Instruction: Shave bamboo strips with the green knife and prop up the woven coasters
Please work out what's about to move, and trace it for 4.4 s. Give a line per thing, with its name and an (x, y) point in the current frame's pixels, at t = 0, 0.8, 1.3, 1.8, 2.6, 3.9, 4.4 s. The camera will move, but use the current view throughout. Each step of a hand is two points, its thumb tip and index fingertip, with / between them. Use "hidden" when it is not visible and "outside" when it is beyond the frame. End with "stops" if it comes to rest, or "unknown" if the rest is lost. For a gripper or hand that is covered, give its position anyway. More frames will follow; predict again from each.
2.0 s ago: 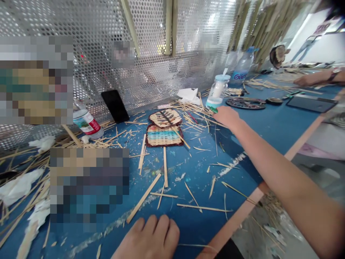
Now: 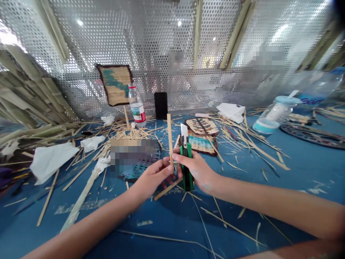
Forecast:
green utility knife: (187, 158) (183, 160) (185, 163) (197, 142) (197, 139) (195, 145) (189, 165)
flat bamboo strip: (170, 142) (167, 161) (167, 164) (170, 159) (168, 156) (166, 159) (169, 160)
left hand: (175, 166)/(174, 169) (175, 167)/(171, 171) (168, 168)/(167, 169) (166, 171)/(166, 175) (164, 162)/(160, 170) (163, 163)/(161, 177) (165, 167)/(163, 177)
right hand: (171, 155)/(171, 155) (168, 159)/(169, 159) (183, 166)/(186, 160) (193, 146)/(197, 144) (193, 146)/(197, 140) (192, 153)/(195, 147) (190, 164)/(193, 155)

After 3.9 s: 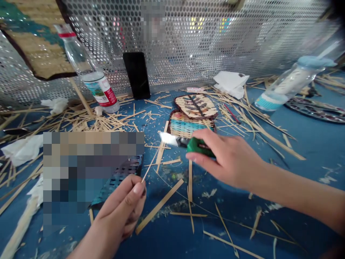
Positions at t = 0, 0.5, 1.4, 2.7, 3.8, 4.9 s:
green utility knife: (193, 145) (186, 187) (189, 184) (196, 131) (176, 151) (194, 139)
flat bamboo strip: (148, 170) (153, 173) (155, 171) (171, 138) hidden (156, 167)
left hand: (143, 183)/(142, 199) (146, 194)/(146, 201) (143, 197)/(144, 210) (145, 191)/(146, 212) (168, 210)/(163, 224) (151, 190)/(153, 194)
right hand: (188, 162)/(192, 147) (188, 187)/(190, 165) (188, 186)/(186, 169) (191, 146)/(196, 137) (183, 157)/(178, 145) (185, 151)/(187, 132)

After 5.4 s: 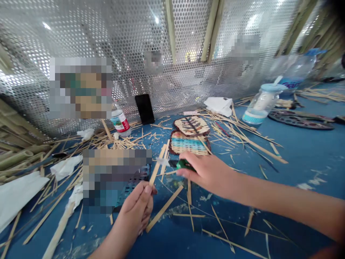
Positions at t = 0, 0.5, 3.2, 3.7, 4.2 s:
green utility knife: (182, 165) (177, 178) (191, 182) (193, 166) (197, 167)
flat bamboo strip: (155, 171) (159, 171) hidden hidden (165, 177)
right hand: (177, 172)/(180, 161) (174, 186)/(178, 173) (192, 180)/(193, 171) (192, 171)/(196, 167) (198, 172)/(197, 161)

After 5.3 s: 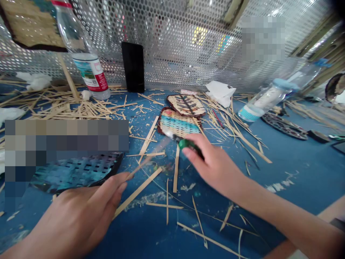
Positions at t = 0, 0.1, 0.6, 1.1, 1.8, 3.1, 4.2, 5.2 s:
green utility knife: (185, 145) (192, 140) (193, 136) (193, 145) (208, 182) (187, 162) (183, 166) (182, 174)
flat bamboo strip: (144, 163) (145, 162) (146, 161) (146, 163) (138, 161) (149, 172) (143, 170) (147, 164)
left hand: (121, 191)/(126, 178) (121, 192)/(127, 178) (120, 192)/(129, 177) (125, 193)/(134, 181) (122, 178)/(127, 155) (135, 189)/(139, 208) (131, 190)/(131, 206) (129, 185)/(130, 182)
right hand: (185, 155)/(184, 145) (189, 153)/(187, 141) (191, 151)/(188, 140) (189, 152)/(188, 135) (179, 186)/(187, 191) (176, 180)/(181, 171) (177, 179)/(182, 169) (181, 178)/(182, 164)

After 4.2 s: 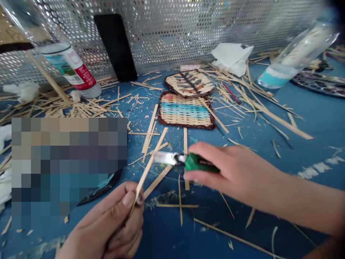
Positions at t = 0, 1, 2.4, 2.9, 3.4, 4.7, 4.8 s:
green utility knife: (192, 162) (192, 173) (193, 164) (211, 122) (204, 132) (185, 186) (187, 185)
flat bamboo strip: (147, 170) (150, 164) (144, 167) (151, 171) (153, 174) (150, 169) (150, 171)
left hand: (136, 197)/(140, 212) (133, 192)/(136, 185) (131, 201)/(133, 191) (135, 209)/(134, 208) (133, 211)/(134, 211) (134, 200)/(132, 209) (135, 202)/(134, 210)
right hand: (186, 181)/(191, 164) (191, 179)/(191, 158) (186, 184)/(196, 172) (203, 135)/(210, 129) (197, 144)/(207, 146) (188, 200)/(184, 183) (189, 199)/(185, 184)

